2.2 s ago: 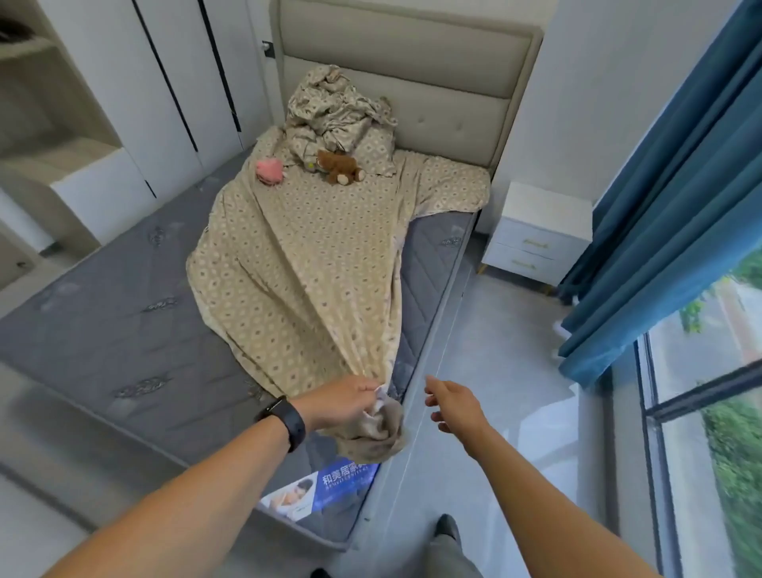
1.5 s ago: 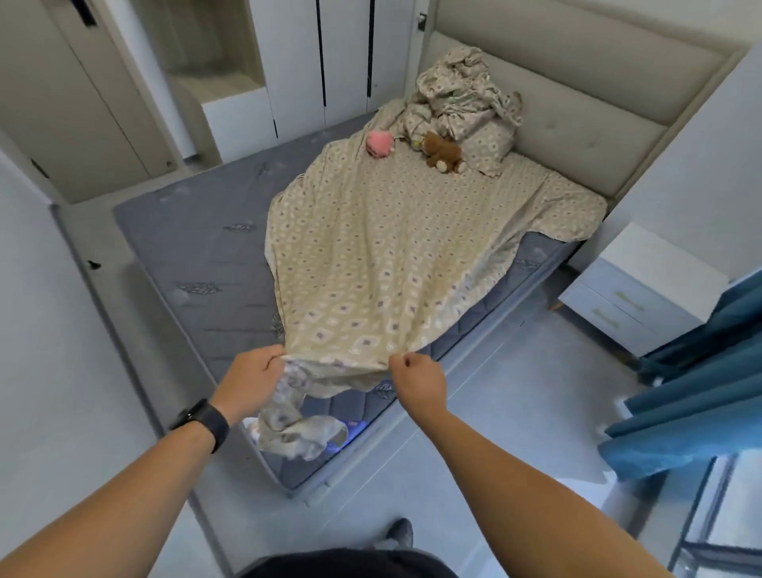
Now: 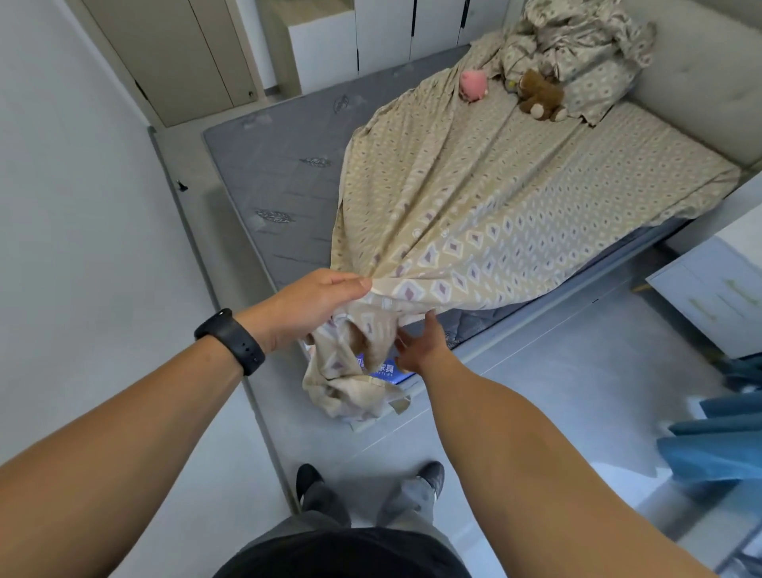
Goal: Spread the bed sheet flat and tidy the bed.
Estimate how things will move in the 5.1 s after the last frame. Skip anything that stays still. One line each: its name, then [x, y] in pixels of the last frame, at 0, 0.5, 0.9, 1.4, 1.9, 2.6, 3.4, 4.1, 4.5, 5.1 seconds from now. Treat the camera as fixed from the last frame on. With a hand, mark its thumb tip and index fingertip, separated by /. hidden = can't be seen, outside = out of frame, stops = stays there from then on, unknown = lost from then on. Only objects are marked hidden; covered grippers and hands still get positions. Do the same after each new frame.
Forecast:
beige patterned bed sheet: [476, 209] [482, 200] [481, 207] [497, 210] [511, 219] [542, 245] [628, 214] [697, 175] [739, 166] [742, 170]
left hand: [374, 278]/[370, 302] [363, 256]/[382, 269] [325, 296]/[321, 283] [430, 365]/[419, 370] [391, 355]/[393, 359] [461, 429]/[452, 387] [596, 358]/[593, 354] [740, 272]/[730, 275] outside/[746, 285] outside
right hand: [424, 302]/[395, 327] [413, 301]/[381, 320] [441, 324]/[435, 328] [487, 334]/[476, 339] [585, 329]/[576, 338] [555, 358]/[561, 380] [671, 301]/[678, 311] [704, 247]/[712, 259] [719, 243]/[720, 251] outside

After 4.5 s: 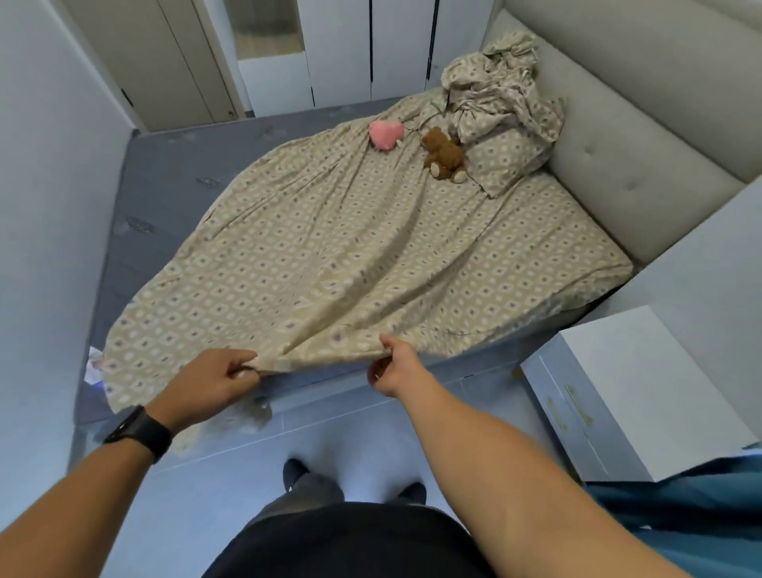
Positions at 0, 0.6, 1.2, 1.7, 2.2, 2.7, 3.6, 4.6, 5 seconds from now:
beige patterned bed sheet: [351, 256] [354, 262] [347, 240] [352, 258] stops
left hand: [258, 372]/[237, 387] [427, 379]/[423, 324] [419, 319]/[424, 317] [423, 329]/[429, 335] [423, 334]/[431, 340] [371, 372]/[382, 370] outside outside outside
right hand: [373, 338]/[371, 346] [453, 330]/[450, 327] [513, 299]/[510, 304] [496, 345]/[500, 349] [478, 315]/[473, 311] [399, 326]/[394, 320] outside outside outside

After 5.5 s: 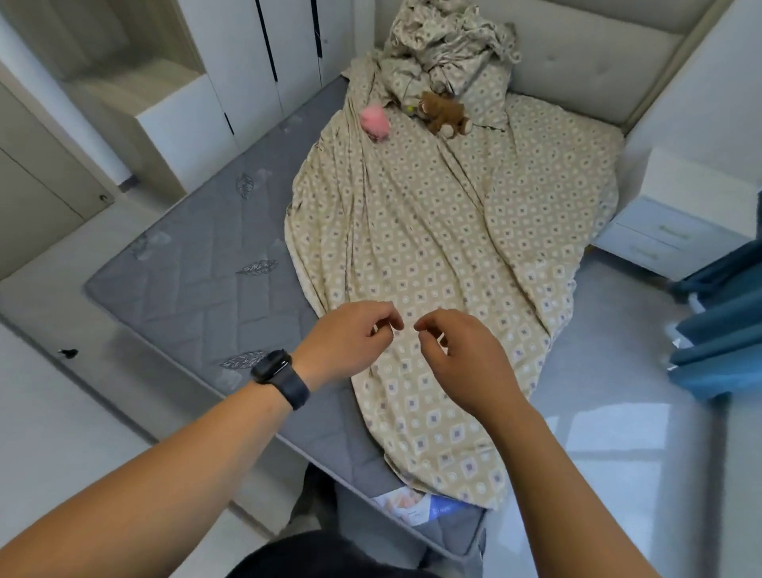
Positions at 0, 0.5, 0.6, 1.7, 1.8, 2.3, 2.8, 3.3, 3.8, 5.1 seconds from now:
beige patterned bed sheet: [446, 244] [446, 244] [446, 244] [446, 244] [446, 244] [408, 274] [410, 275] [393, 238] [369, 211] [355, 177]
left hand: [387, 327]/[402, 328] [356, 314]/[373, 319] [338, 305]/[355, 310] [203, 233]/[211, 239] [209, 239]/[215, 244] [241, 258]/[246, 262] [214, 282]/[219, 286] [211, 231]/[232, 219] [142, 181]/[145, 178] [60, 142]/[71, 151]
right hand: [422, 333]/[413, 325] [378, 302]/[375, 296] [362, 289]/[358, 283] [231, 256]/[234, 258] [248, 262]/[251, 265] [284, 294]/[294, 298] [278, 278]/[274, 287] [187, 241]/[188, 240] [154, 215]/[164, 218] [113, 134]/[123, 147]

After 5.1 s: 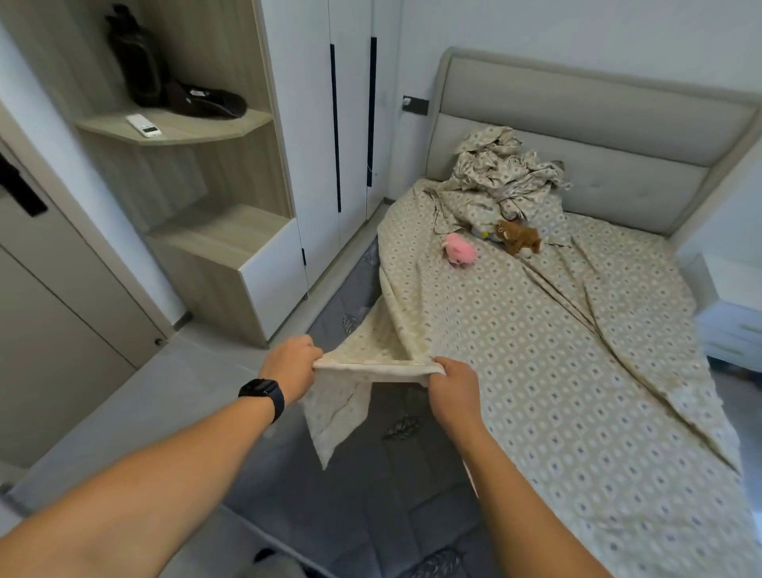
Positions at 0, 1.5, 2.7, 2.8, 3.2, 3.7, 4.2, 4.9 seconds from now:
beige patterned bed sheet: [554, 340] [280, 270] [219, 286] [221, 287] [482, 370] stops
left hand: [303, 364]/[314, 371] [143, 300]/[144, 305] [71, 409]/[64, 406] [75, 407]/[69, 406] [111, 385]/[115, 397] [154, 388]/[158, 400] [229, 418]/[236, 431] [380, 436]/[388, 446]
right hand: [433, 373]/[424, 379] [221, 315]/[200, 330] [113, 433]/[112, 441] [119, 427]/[115, 435] [143, 433]/[125, 442] [181, 435]/[168, 442] [280, 433]/[278, 445] [413, 425]/[412, 421]

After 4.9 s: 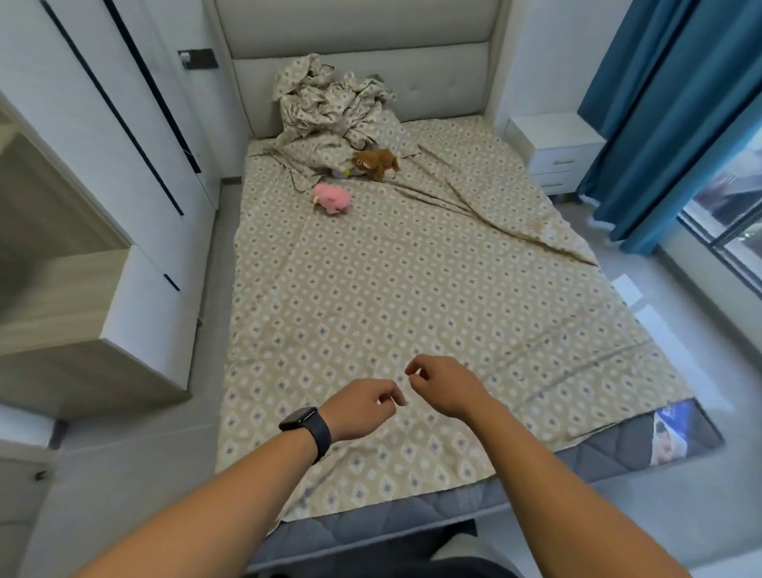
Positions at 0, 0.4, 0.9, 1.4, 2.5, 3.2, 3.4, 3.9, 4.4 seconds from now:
beige patterned bed sheet: [411, 292] [411, 292] [411, 292] [411, 292] [411, 292] [648, 328] [662, 338] [688, 334] [701, 326]
left hand: [392, 401]/[402, 403] [566, 384]/[575, 389] [697, 337]/[704, 344] outside outside [668, 383]/[656, 383] [671, 387]/[669, 386] [704, 413]/[705, 406] [752, 423]/[743, 423]
right hand: [413, 372]/[407, 369] [568, 330]/[556, 328] [722, 332]/[701, 330] outside outside [670, 371]/[659, 371] [675, 371]/[664, 374] [698, 389]/[690, 383] [690, 378]/[683, 371]

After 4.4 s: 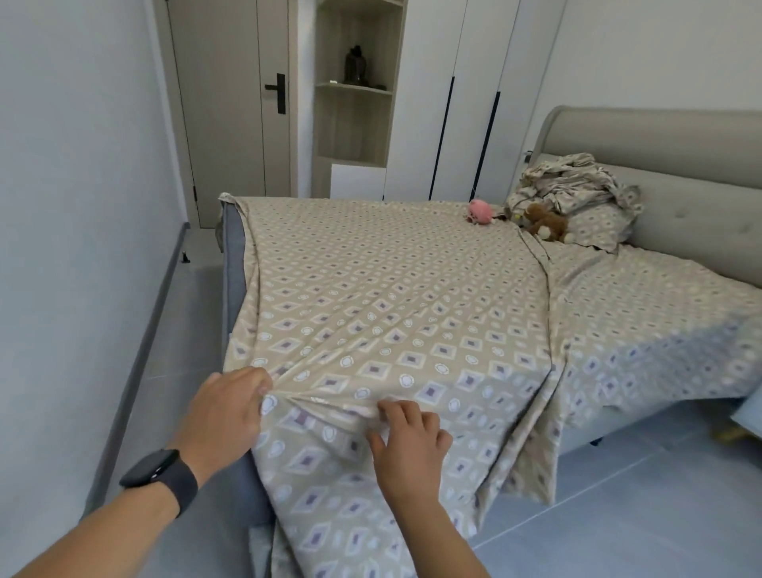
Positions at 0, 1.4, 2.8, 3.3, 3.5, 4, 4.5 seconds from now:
beige patterned bed sheet: [435, 292] [408, 313] [411, 314] [406, 316] [401, 321] [410, 322] [391, 318]
left hand: [256, 386]/[261, 403] [217, 422]/[190, 405] [265, 444]/[266, 435] [267, 428]/[257, 438] [266, 436]/[251, 445] [203, 388]/[209, 394] [202, 407]/[198, 433]
right hand: [372, 428]/[380, 403] [326, 429]/[322, 433] [370, 437]/[362, 447] [377, 439]/[370, 451] [362, 410]/[360, 427] [356, 416]/[348, 429] [313, 443]/[324, 409]

